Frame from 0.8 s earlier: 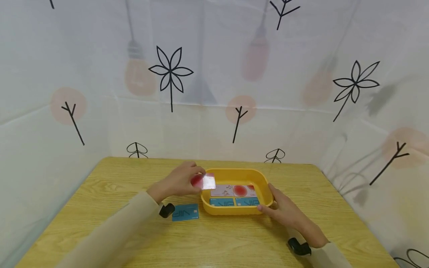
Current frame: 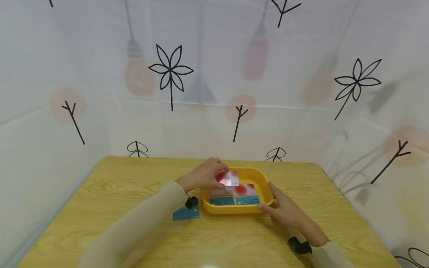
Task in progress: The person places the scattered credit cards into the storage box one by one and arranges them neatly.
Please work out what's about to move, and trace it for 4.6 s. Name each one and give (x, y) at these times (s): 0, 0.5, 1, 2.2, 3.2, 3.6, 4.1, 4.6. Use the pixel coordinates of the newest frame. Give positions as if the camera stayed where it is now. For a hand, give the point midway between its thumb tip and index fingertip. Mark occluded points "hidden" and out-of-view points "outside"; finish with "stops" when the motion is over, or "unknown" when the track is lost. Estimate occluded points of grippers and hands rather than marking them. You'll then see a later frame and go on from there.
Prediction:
red and white card: (228, 179) (241, 179) (246, 181) (247, 188) stops
left hand: (233, 182) (246, 182) (253, 184) (253, 191) (247, 181) (235, 183) (223, 189) (207, 190)

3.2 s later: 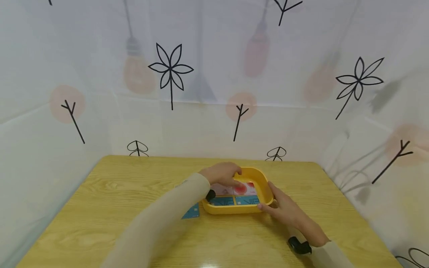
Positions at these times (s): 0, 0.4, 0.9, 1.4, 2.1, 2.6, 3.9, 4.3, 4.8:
blue VIP card: (192, 213) (192, 213) (192, 213) (192, 213) (192, 213) (192, 213) (183, 210) stops
left hand: (247, 181) (235, 183) (223, 188) (208, 190) (195, 200) (191, 207) (188, 207) (188, 209) (189, 210)

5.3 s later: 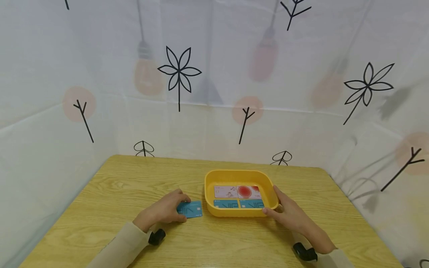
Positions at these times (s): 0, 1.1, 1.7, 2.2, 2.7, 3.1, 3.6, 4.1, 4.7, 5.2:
blue VIP card: (190, 209) (182, 199) (199, 182) (216, 179) (226, 184) (228, 188) stops
left hand: (195, 211) (188, 201) (204, 185) (222, 182) (232, 186) (234, 190) stops

